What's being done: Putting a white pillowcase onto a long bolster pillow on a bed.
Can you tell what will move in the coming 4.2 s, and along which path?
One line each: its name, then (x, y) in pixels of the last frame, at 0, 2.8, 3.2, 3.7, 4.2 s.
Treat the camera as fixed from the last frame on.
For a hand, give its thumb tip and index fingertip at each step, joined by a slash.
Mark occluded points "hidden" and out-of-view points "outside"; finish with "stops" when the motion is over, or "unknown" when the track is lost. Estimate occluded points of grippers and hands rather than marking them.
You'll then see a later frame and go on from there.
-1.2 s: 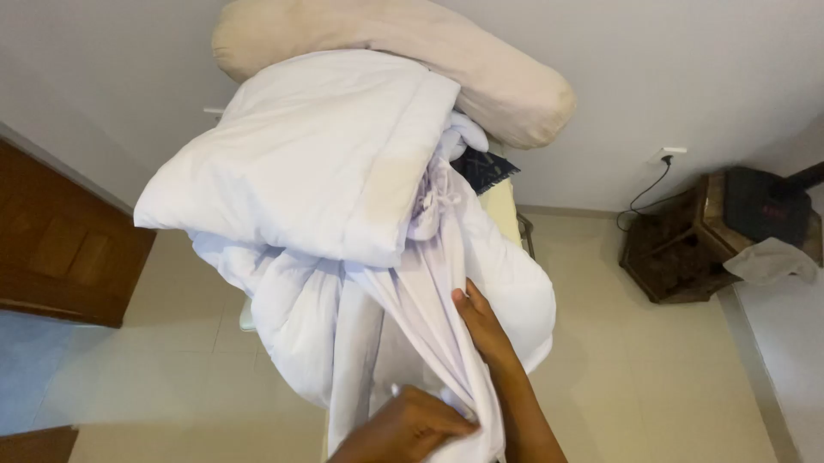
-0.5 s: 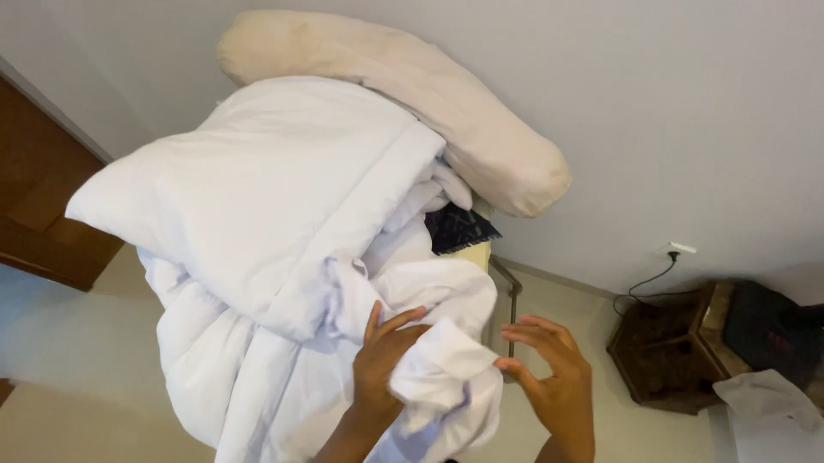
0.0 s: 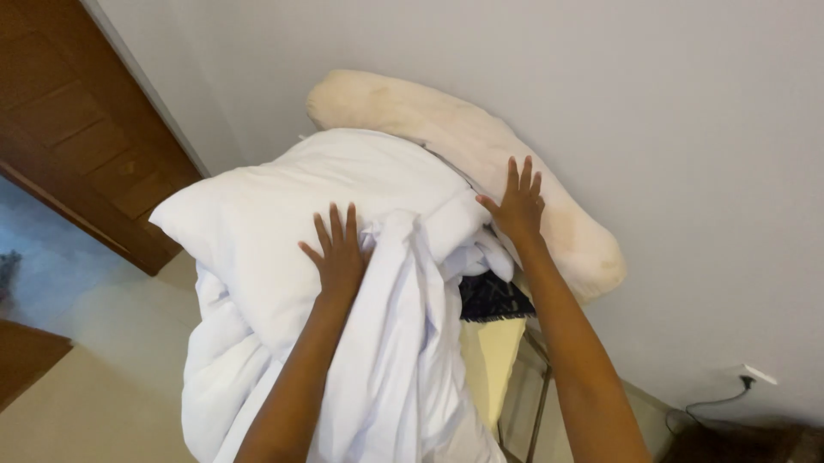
white drawstring bolster pillowcase: (393, 341) outside hidden hidden hidden
right hand: (477, 196)/(513, 160) outside unknown

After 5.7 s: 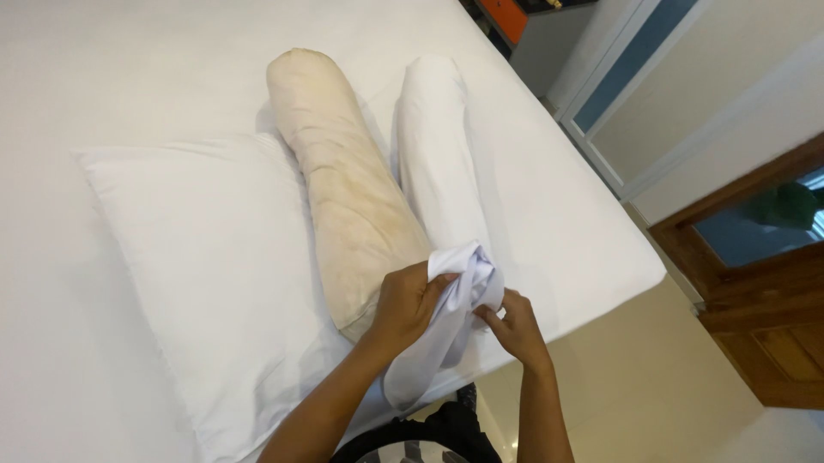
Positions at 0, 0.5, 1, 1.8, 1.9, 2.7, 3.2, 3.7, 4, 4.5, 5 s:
white drawstring bolster pillowcase: (451, 309) (566, 243) (544, 162) (521, 234) (540, 226) (537, 237) (551, 230) (565, 226) (551, 230) (559, 252) (545, 250)
left hand: (449, 271)/(448, 289) (505, 278)/(491, 253) (524, 255)/(536, 212) (505, 202)/(507, 208) (545, 225)/(516, 205) (556, 254)/(551, 249) (572, 253)/(551, 235) (544, 239)/(530, 216) (568, 260)/(554, 249) (561, 266)/(564, 224) (523, 229)/(520, 214)
right hand: (475, 319)/(476, 298) (637, 170)/(634, 165) (582, 93)/(587, 84) (536, 260)/(537, 250) (548, 249)/(543, 241) (575, 238)/(559, 253) (586, 236)/(566, 250) (611, 227)/(589, 238) (589, 234)/(569, 245) (579, 234)/(567, 248) (573, 254)/(584, 237)

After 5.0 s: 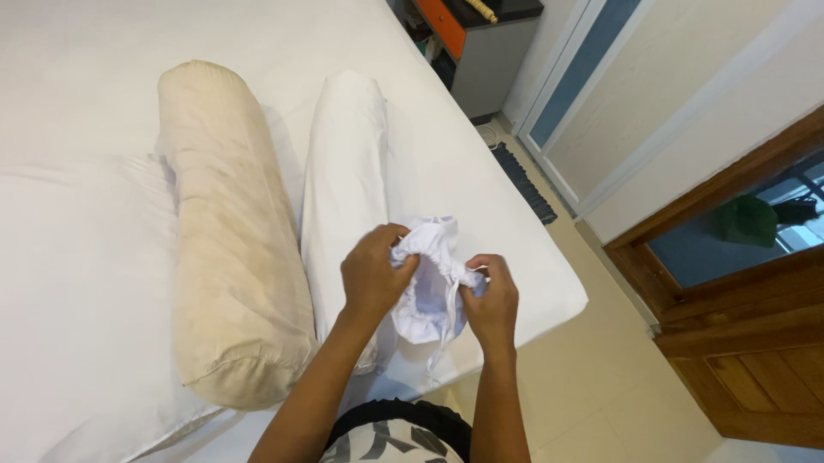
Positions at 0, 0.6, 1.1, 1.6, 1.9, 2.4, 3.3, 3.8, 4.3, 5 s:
white drawstring bolster pillowcase: (431, 280) (538, 280) (454, 318) (436, 308) (415, 312) (428, 305) (391, 294) (406, 306) (408, 323) (413, 320)
left hand: (407, 256)/(402, 239) (249, 281)/(258, 252) (421, 287)/(431, 284) (318, 280)/(316, 272) (350, 273)/(360, 263) (341, 233)/(354, 228) (255, 243)/(284, 234) (285, 246)/(293, 258) (316, 278)/(308, 289) (376, 323)/(347, 286)
right hand: (468, 286)/(478, 267) (641, 315)/(652, 313) (498, 284)/(502, 285) (530, 285)/(543, 284) (457, 286)/(468, 294) (379, 330)/(394, 324) (396, 339)/(412, 338) (505, 293)/(512, 294) (478, 294)/(482, 292) (478, 287)/(485, 288)

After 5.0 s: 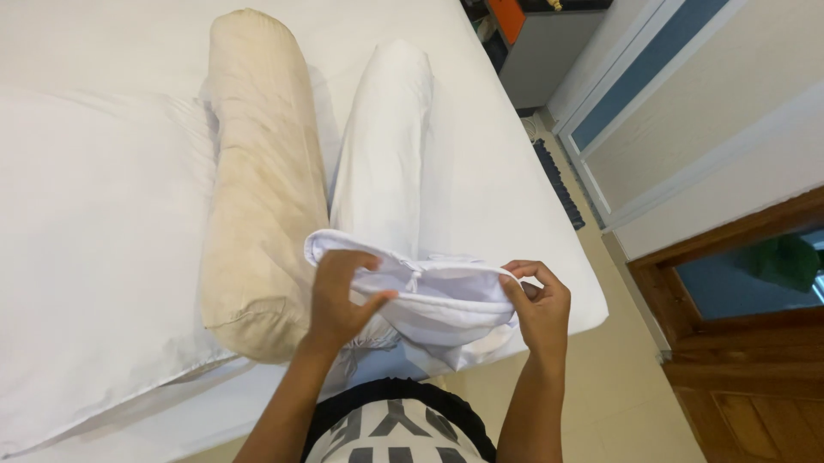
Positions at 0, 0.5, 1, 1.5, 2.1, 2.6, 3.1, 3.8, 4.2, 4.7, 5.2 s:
beige bolster pillow: (264, 180) (264, 180) (264, 180) (284, 161) (368, 207) (364, 212) (347, 216) (350, 215) (337, 215) (343, 205) (382, 200)
white drawstring bolster pillowcase: (438, 298) (397, 314) (333, 314) (392, 291) (483, 387) (475, 375) (460, 341) (413, 352) (399, 341) (404, 336) (485, 301)
left hand: (403, 296)/(380, 257) (386, 351)/(386, 347) (234, 343)/(239, 343) (310, 279)/(295, 279) (463, 365)/(466, 319) (412, 327)/(423, 331) (426, 380)/(422, 374) (353, 364)/(348, 365) (326, 372)/(326, 379) (328, 351)/(325, 367) (423, 284)/(419, 293)
right hand: (504, 276)/(511, 278) (395, 264)/(399, 259) (281, 267)/(296, 264) (322, 293)/(362, 253) (474, 338)/(515, 334) (485, 356)/(506, 312) (467, 289)/(484, 288) (443, 285)/(440, 279) (408, 275)/(409, 261) (446, 280)/(451, 274) (450, 343)/(462, 343)

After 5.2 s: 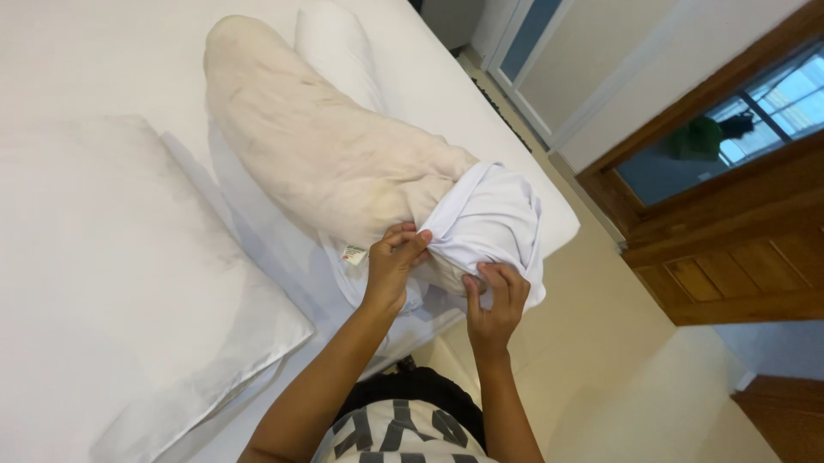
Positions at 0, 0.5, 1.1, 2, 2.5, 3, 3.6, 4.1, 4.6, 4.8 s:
beige bolster pillow: (354, 167) (360, 166) (318, 175) (271, 192) (250, 191) (229, 196) (203, 218) (213, 211) (204, 219) (183, 224)
white drawstring bolster pillowcase: (487, 229) (496, 254) (405, 276) (359, 295) (329, 285) (287, 303) (261, 393) (290, 344) (217, 370) (219, 379)
left hand: (425, 232)/(422, 242) (444, 243)/(438, 253) (317, 261)/(317, 270) (296, 271)/(277, 272) (229, 242)/(203, 217) (330, 351)/(328, 391) outside (270, 330)/(236, 332) (267, 337)/(251, 352) (210, 349)/(200, 371)
right hand: (467, 275)/(478, 271) (439, 301)/(447, 305) (472, 245)/(462, 238) (364, 236)/(373, 237) (308, 209)/(311, 214) (247, 235)/(258, 235) (200, 262)/(211, 259) (213, 266)/(220, 256) (249, 337)/(238, 321) (213, 348)/(183, 329)

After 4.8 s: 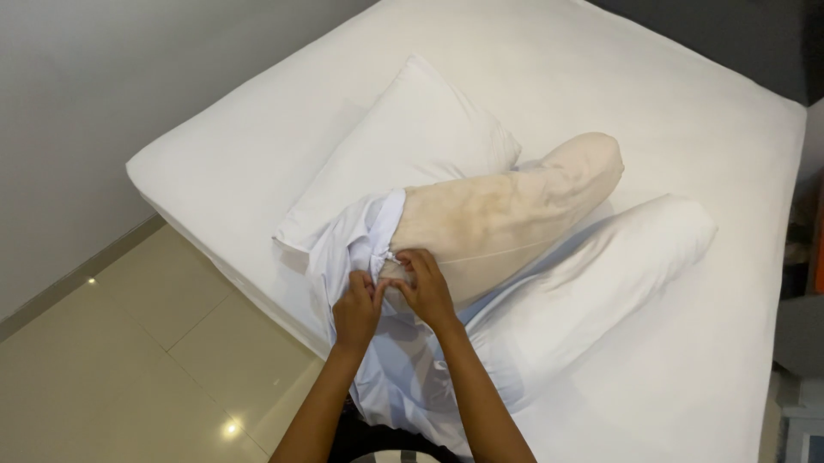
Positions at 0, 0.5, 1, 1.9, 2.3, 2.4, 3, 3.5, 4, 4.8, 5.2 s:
beige bolster pillow: (470, 225) (471, 222) (478, 233) (512, 241) (512, 242) (517, 244) (549, 260) (559, 290) (545, 292) (598, 315) (570, 308)
white drawstring bolster pillowcase: (367, 296) (374, 285) (380, 299) (435, 316) (468, 339) (478, 345) (509, 368) (526, 426) (511, 414) (585, 462) outside
left hand: (385, 280)/(368, 280) (433, 304)/(429, 307) (388, 229)/(407, 217) (491, 231)/(480, 238) (442, 236)/(438, 235) (433, 263)/(433, 255) (533, 289)/(527, 291) (548, 382)/(535, 359) (455, 396)/(437, 371) (572, 408)/(551, 407) (536, 410)/(528, 380)
right hand: (389, 282)/(397, 258) (422, 277)/(434, 248) (415, 287)/(432, 296) (499, 293)/(506, 300) (526, 290)/(529, 298) (535, 291)/(538, 299) (598, 396)/(609, 391) outside (515, 389)/(563, 411) (526, 440)/(580, 457) outside

